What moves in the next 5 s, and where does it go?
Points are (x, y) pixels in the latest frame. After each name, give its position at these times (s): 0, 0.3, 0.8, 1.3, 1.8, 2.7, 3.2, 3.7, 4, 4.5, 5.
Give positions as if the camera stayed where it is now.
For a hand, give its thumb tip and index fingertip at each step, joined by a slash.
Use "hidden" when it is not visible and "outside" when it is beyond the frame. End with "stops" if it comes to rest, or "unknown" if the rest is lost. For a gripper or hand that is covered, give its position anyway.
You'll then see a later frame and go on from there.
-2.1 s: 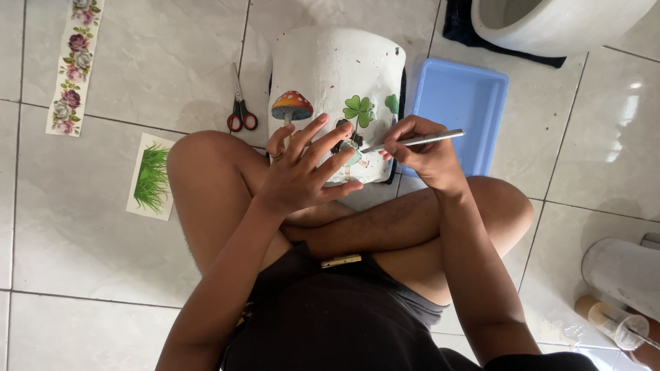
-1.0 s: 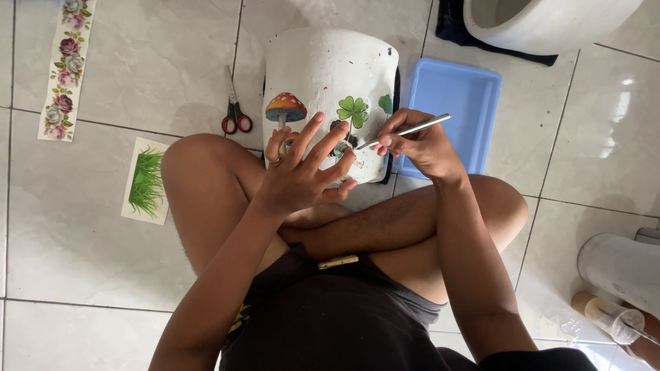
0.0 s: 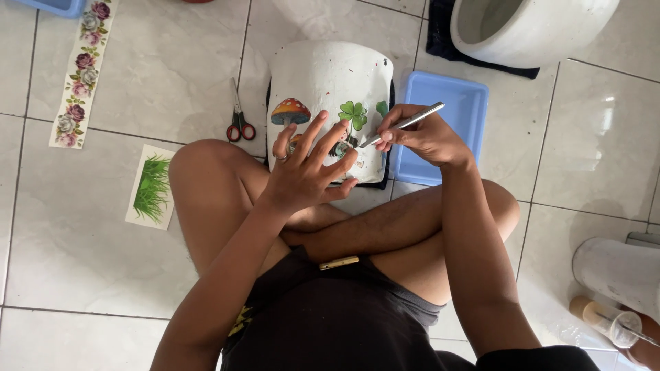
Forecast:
silver craft knife: (402, 124) (402, 118) (395, 96) (374, 95) (372, 93) (356, 93) (350, 93) (339, 94) (329, 101) (322, 104) (418, 76)
right hand: (386, 136)/(383, 130) (383, 133)/(382, 125) (377, 129)/(372, 118) (374, 128)/(363, 119) (374, 125)/(362, 117) (358, 122)/(352, 125) (354, 121)/(349, 123) (349, 124)/(345, 124) (347, 129)/(342, 131) (342, 128)/(339, 133) (396, 84)/(391, 83)

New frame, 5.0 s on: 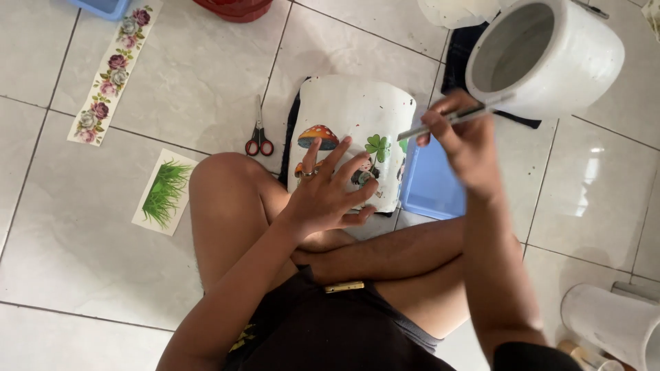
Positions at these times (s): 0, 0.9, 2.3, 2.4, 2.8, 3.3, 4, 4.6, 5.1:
silver craft knife: (450, 118) (446, 225) (478, 131) (478, 131) (465, 145) (452, 203) (425, 202) (418, 198) (416, 200)
left hand: (375, 205)/(374, 181) (405, 214)/(392, 178) (503, 330)/(521, 335) (503, 313)/(523, 312) (540, 303)/(583, 289) (422, 121)/(427, 91) (394, 148)/(410, 99) (380, 154)/(405, 95) (386, 148)/(407, 97)
right hand: (429, 122)/(423, 121) (426, 219)/(424, 209) (477, 129)/(470, 128) (474, 129)/(470, 127) (467, 143)/(457, 146) (446, 187)/(448, 178) (416, 193)/(418, 185) (407, 189)/(413, 181) (405, 190)/(410, 183)

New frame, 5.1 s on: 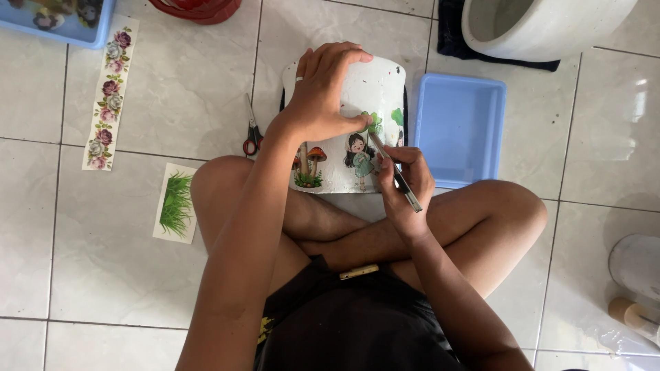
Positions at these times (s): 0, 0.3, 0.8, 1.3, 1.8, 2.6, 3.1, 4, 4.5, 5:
silver craft knife: (396, 171) (393, 171) (385, 175) (383, 178) (382, 182) (406, 164) (399, 162) (392, 169) (396, 172) (406, 164)
right hand: (383, 163)/(388, 155) (382, 163)/(385, 154) (376, 169)/(378, 156) (376, 172)/(377, 159) (375, 175)/(376, 164) (389, 157)/(395, 147) (384, 155)/(392, 147) (379, 164)/(385, 156) (382, 165)/(386, 160) (393, 162)/(396, 153)

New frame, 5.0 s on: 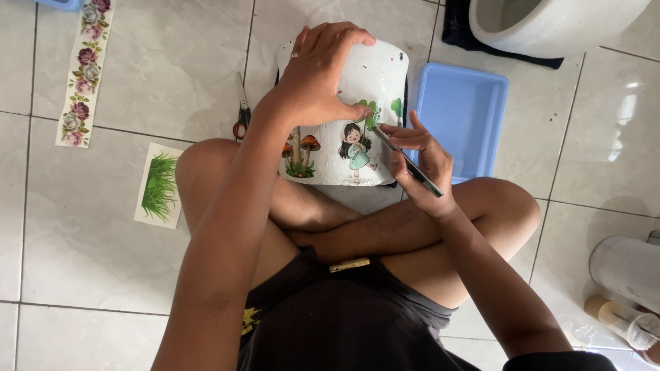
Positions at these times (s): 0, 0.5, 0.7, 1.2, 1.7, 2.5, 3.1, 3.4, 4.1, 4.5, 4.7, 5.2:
left hand: (355, 112)/(366, 47) (357, 127)/(365, 44) (355, 123)/(364, 45) (354, 117)/(363, 46) (358, 56)/(351, 59) (356, 120)/(353, 24) (356, 115)/(354, 23) (355, 124)/(353, 23) (353, 123)/(352, 22) stops
right hand: (392, 157)/(396, 149) (397, 150)/(402, 140) (395, 153)/(401, 144) (384, 155)/(391, 148) (391, 155)/(396, 148) (385, 156)/(391, 148) (389, 153)/(395, 144) (391, 152)/(396, 145) (383, 155)/(389, 149) (379, 160)/(384, 155) (382, 161)/(385, 154) (390, 158)/(390, 147)

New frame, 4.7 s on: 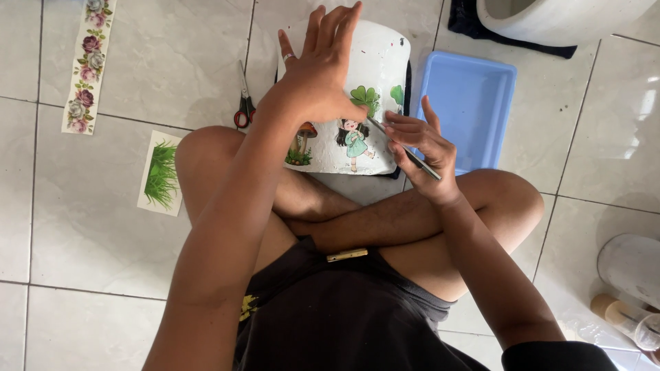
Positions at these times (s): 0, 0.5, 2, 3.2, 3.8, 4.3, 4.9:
silver craft knife: (404, 148) (412, 142) (423, 139) (419, 139) (422, 131) (425, 125) (423, 125)
left hand: (355, 115)/(355, 6) (354, 115)/(353, 4) (361, 112)/(349, 4) (357, 113)/(350, 5) (354, 114)/(348, 6) (358, 115)/(350, 8) (359, 99)/(352, 9)
right hand: (384, 151)/(387, 143) (392, 148)/(392, 136) (408, 133)/(413, 132) (403, 133)/(406, 131) (405, 130)/(410, 125) (410, 125)/(413, 122) (405, 124)/(407, 121)

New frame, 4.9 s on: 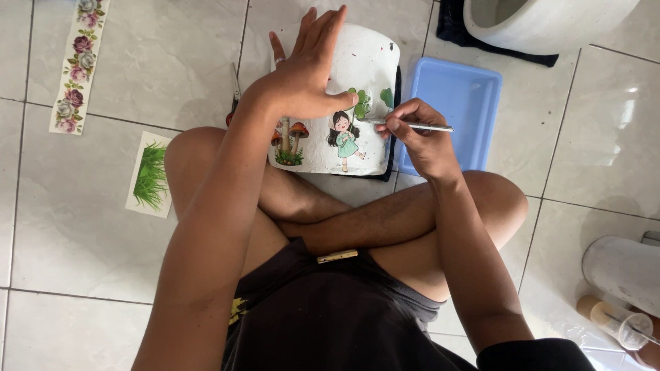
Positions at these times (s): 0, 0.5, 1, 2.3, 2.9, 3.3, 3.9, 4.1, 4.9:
silver craft knife: (408, 125) (409, 127) (409, 126) (410, 123) (409, 99) (406, 99) (409, 98) (410, 96) (402, 80)
left hand: (347, 99)/(339, 10) (345, 97)/(339, 11) (344, 96)/(338, 11) (340, 94)/(340, 10) (343, 123)/(337, 10) stops
right hand: (391, 123)/(393, 120) (391, 126)/(395, 123) (392, 125)/(395, 122) (396, 122)/(399, 119) (395, 111)/(392, 103) (392, 107)/(393, 103) (393, 107)/(394, 101) (393, 106)/(394, 99) (390, 99)/(387, 93)

